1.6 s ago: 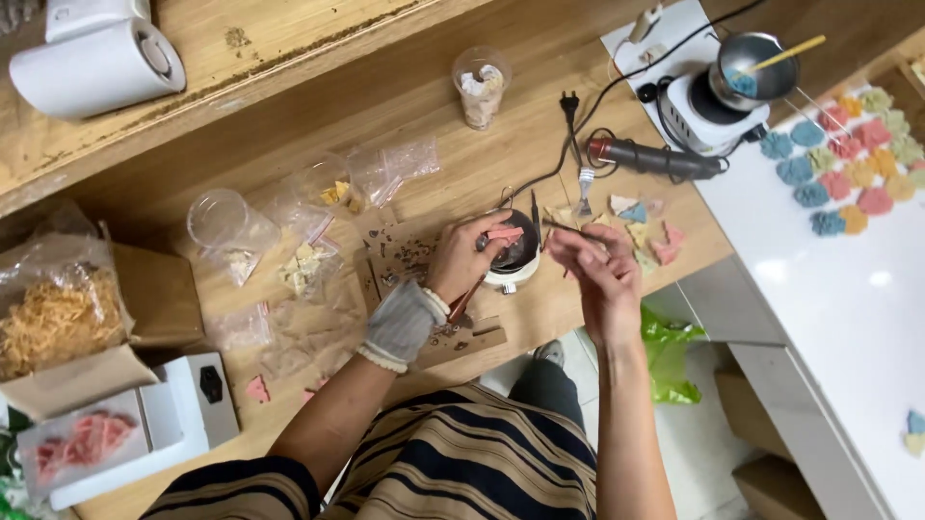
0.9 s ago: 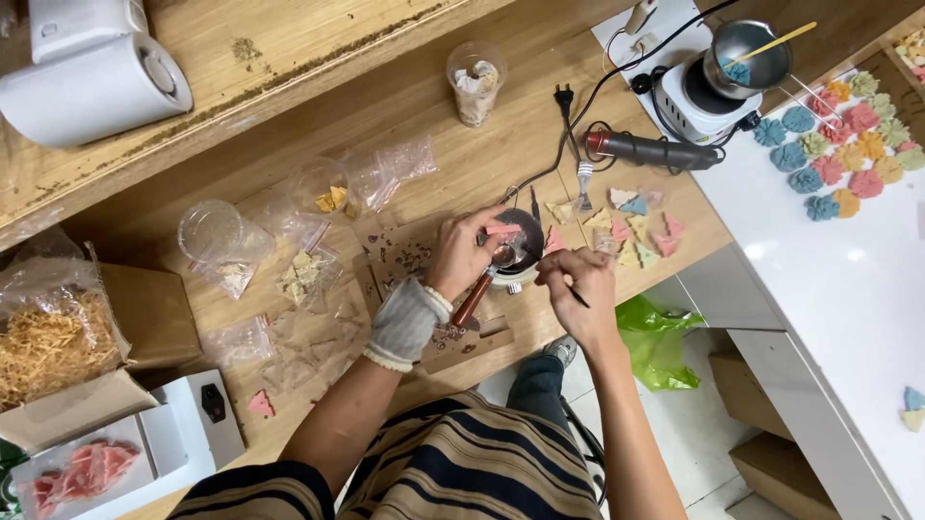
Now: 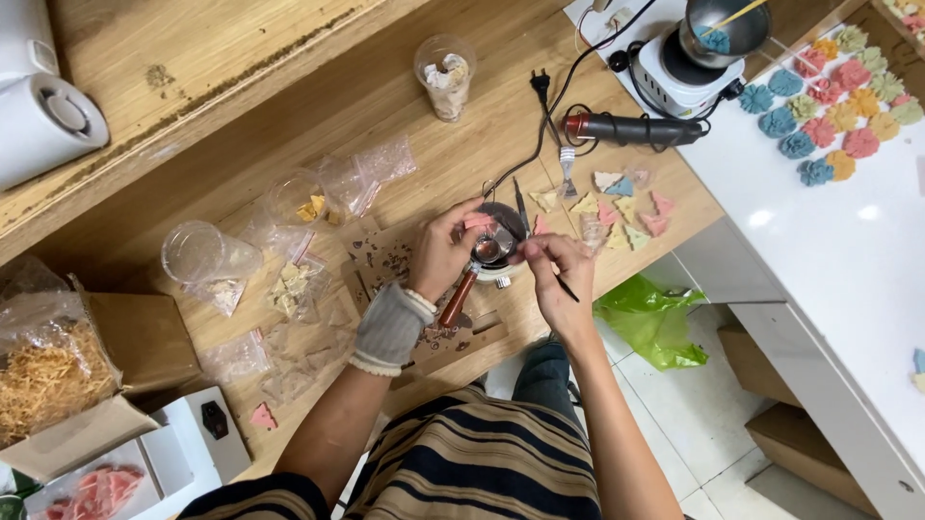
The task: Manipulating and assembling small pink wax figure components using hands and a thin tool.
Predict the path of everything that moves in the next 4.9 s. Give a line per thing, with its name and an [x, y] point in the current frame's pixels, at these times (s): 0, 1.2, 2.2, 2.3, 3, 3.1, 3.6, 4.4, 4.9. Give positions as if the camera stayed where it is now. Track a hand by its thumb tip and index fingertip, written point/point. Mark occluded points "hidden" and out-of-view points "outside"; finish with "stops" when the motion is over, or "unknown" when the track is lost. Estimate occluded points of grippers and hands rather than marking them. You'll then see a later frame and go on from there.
pink wax tree piece: [478, 221] [482, 219] [480, 207] [479, 206] [488, 206] [488, 205] [492, 203] [482, 218] [485, 224]
thin black brush: [549, 272] [530, 265] [503, 288] [507, 291] [515, 280] [511, 278] [528, 275] stops
left hand: [476, 227]/[479, 201] [471, 224]/[469, 199] [464, 208]/[465, 199] [465, 208]/[467, 200] [469, 214]/[469, 200] [470, 214]/[471, 201] [476, 215]/[473, 192] [475, 223]/[479, 192] [477, 230]/[480, 200]
right hand: [530, 244]/[520, 252] [518, 252]/[510, 258] [491, 274]/[488, 265] [493, 275]/[490, 266] [501, 268]/[496, 266] [499, 268]/[494, 264] [512, 263]/[503, 261] stops

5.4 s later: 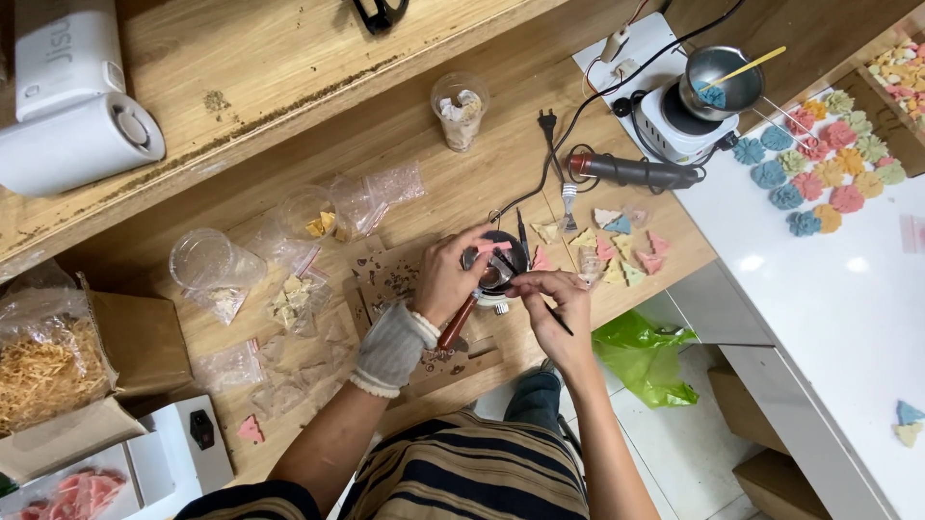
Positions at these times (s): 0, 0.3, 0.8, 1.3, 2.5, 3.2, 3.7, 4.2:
pink wax tree piece: [494, 246] [491, 250] [493, 254] [525, 261] [511, 253] [497, 256] [501, 266] [493, 263]
thin black brush: [538, 295] [528, 297] [558, 293] [547, 260] [530, 258] [555, 277] [552, 264] [573, 268]
left hand: [488, 253]/[489, 224] [486, 252]/[480, 222] [482, 249]/[478, 222] [476, 227]/[497, 227] [503, 268]/[502, 234] [504, 283]/[497, 211] [503, 288]/[508, 220] [498, 292]/[492, 219]
right hand: [530, 289]/[518, 282] [524, 292]/[513, 286] [545, 282]/[536, 274] [519, 272]/[536, 252] [515, 269]/[519, 237] [548, 273]/[543, 265] [543, 262]/[537, 256] [569, 275]/[562, 262]

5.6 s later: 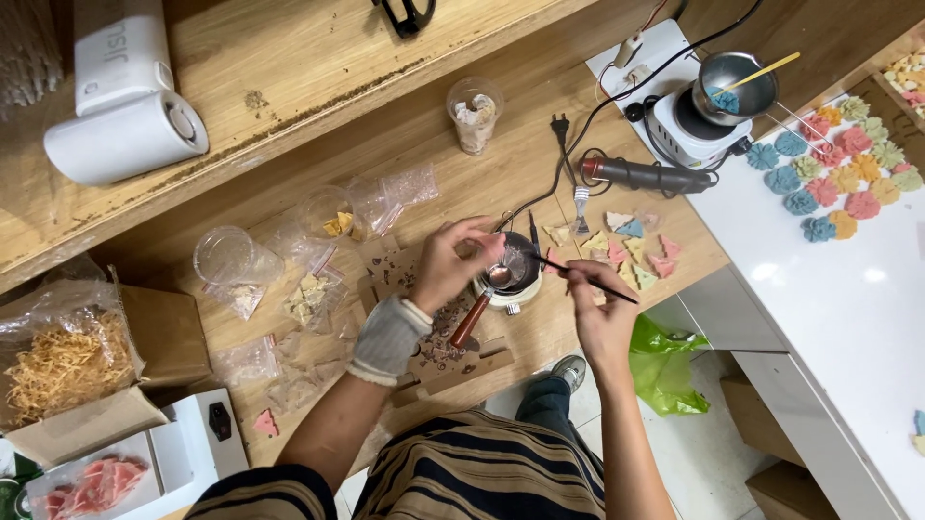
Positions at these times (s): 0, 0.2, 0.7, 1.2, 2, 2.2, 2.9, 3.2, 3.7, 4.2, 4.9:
pink wax tree piece: [488, 248] [475, 228] [504, 237] [503, 244] [512, 251] [514, 254] [500, 248] [506, 251] [504, 245] [499, 244] [517, 263]
thin black brush: [577, 274] [576, 284] [561, 272] [557, 281] [578, 279] [569, 285] [569, 273] [576, 263] [573, 276] [570, 278] [544, 231]
left hand: [499, 246]/[491, 221] [450, 212]/[487, 219] [483, 226]/[513, 224] [483, 232]/[512, 232] [503, 251]/[513, 230] [514, 277]/[505, 234] [509, 275]/[504, 213] [516, 265]/[505, 221] [482, 232]/[514, 231] [479, 231]/[510, 230] [498, 243]/[519, 251]
right hand: [573, 274]/[569, 267] [577, 280]/[570, 276] [558, 274]/[554, 260] [553, 280]/[551, 271] [573, 276]/[567, 267] [565, 282]/[558, 272] [553, 264]/[550, 253] [574, 264]/[570, 255] [573, 275]/[565, 266] [566, 277]/[560, 266] [518, 285]/[526, 245]

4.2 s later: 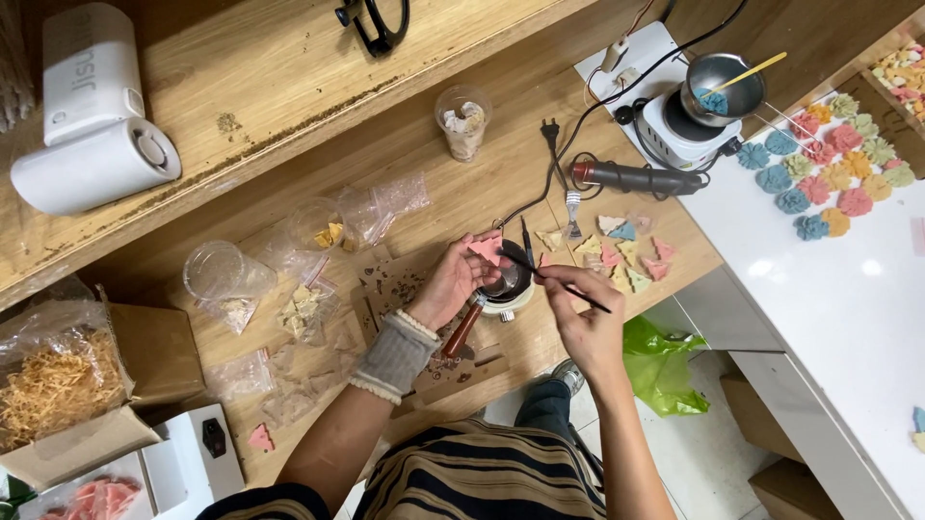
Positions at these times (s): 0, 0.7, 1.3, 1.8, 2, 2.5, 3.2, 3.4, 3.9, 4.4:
pink wax tree piece: [487, 248] [504, 267] [677, 281] [672, 259] [688, 264] stops
thin black brush: [556, 282] [531, 235] [701, 286] [688, 245] [638, 237] [549, 216] [573, 244] [590, 293] [569, 308] [604, 319]
left hand: [467, 236]/[499, 234] [485, 247]/[508, 255] [470, 231]/[499, 229] [455, 257]/[478, 241] [464, 256]/[481, 239] [450, 270]/[496, 238] [412, 247]/[476, 219] [412, 284]/[424, 267] [463, 345]/[462, 341] [458, 246]/[457, 234]
right hand: [553, 280]/[547, 270] [506, 290]/[513, 249] [671, 297]/[684, 280] [665, 263]/[674, 242] [609, 269]/[619, 239] [525, 238]/[529, 202] [587, 244]/[570, 224] [623, 287]/[593, 277] [585, 310]/[573, 306] [632, 333]/[621, 326]

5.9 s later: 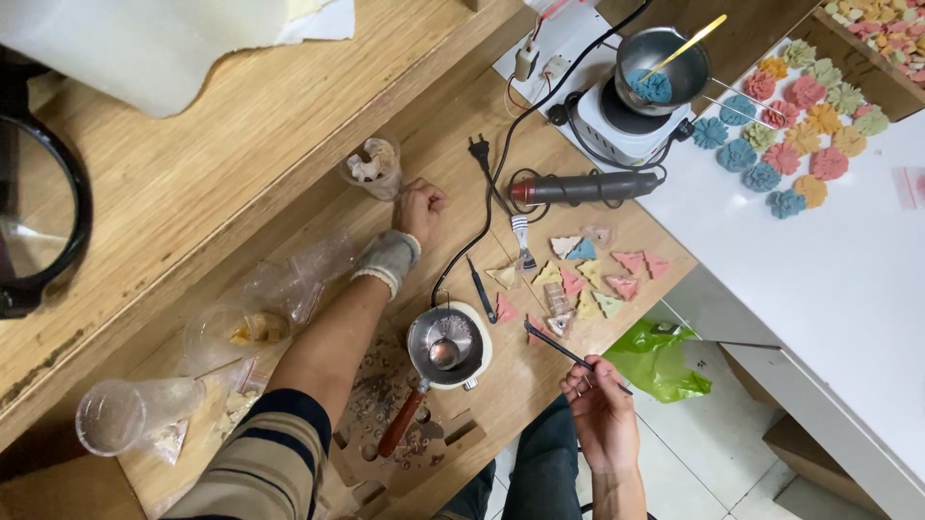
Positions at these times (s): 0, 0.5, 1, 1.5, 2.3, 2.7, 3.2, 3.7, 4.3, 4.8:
thin black brush: [577, 358] [586, 346] [558, 368] [572, 364] [572, 376] [577, 377] [575, 378] [566, 375] [539, 363] [535, 367]
left hand: [440, 200]/[441, 201] [423, 203]/[422, 203] [433, 356]/[438, 341] [362, 237]/[345, 206] [364, 237]/[363, 233] [367, 233]/[368, 230] [357, 227]/[365, 227] [366, 243]/[369, 243] [441, 352]/[431, 350] [418, 347]/[422, 313]
right hand: [606, 366]/[588, 359] [614, 354]/[598, 347] [586, 374]/[571, 370] [612, 382]/[598, 377] [600, 385]/[587, 380] [603, 385]/[589, 381] [602, 386]/[588, 383] [591, 384]/[579, 379] [569, 369]/[556, 365] [535, 382]/[533, 367]

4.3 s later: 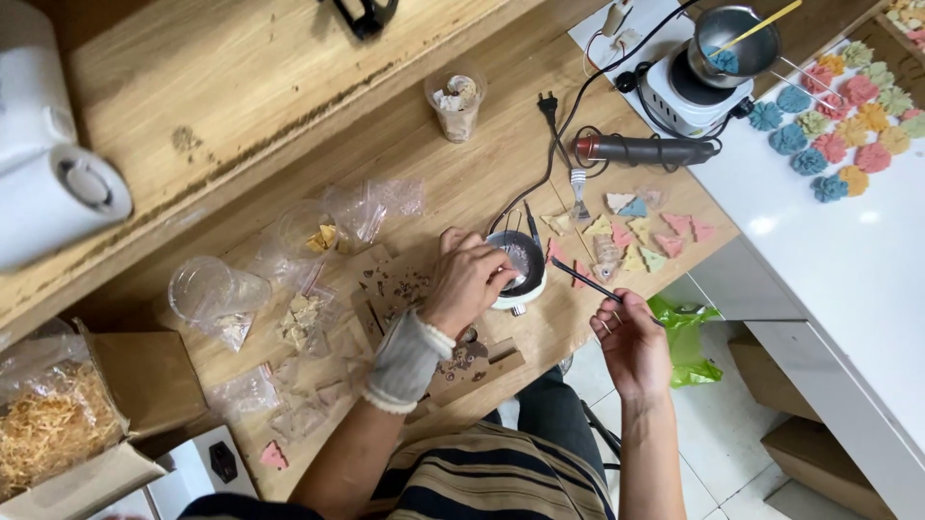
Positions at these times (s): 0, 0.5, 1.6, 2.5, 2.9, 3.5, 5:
thin black brush: [606, 290] [592, 304] [592, 328] stops
pink wax tree piece: [671, 244] [671, 244] [671, 244] [671, 244] [671, 244] [671, 244] [536, 319]
left hand: [515, 273]/[505, 271] [500, 261]/[508, 232] [514, 361]/[492, 280] [430, 229]/[506, 214] [450, 273]/[533, 229] [447, 280]/[541, 272] [532, 335]/[534, 297]
right hand: [632, 298]/[621, 294] [588, 320]/[587, 307] [512, 297]/[484, 232] [418, 366]/[403, 297] [618, 260]/[584, 216] [614, 256]/[632, 223] [556, 343]/[553, 324]

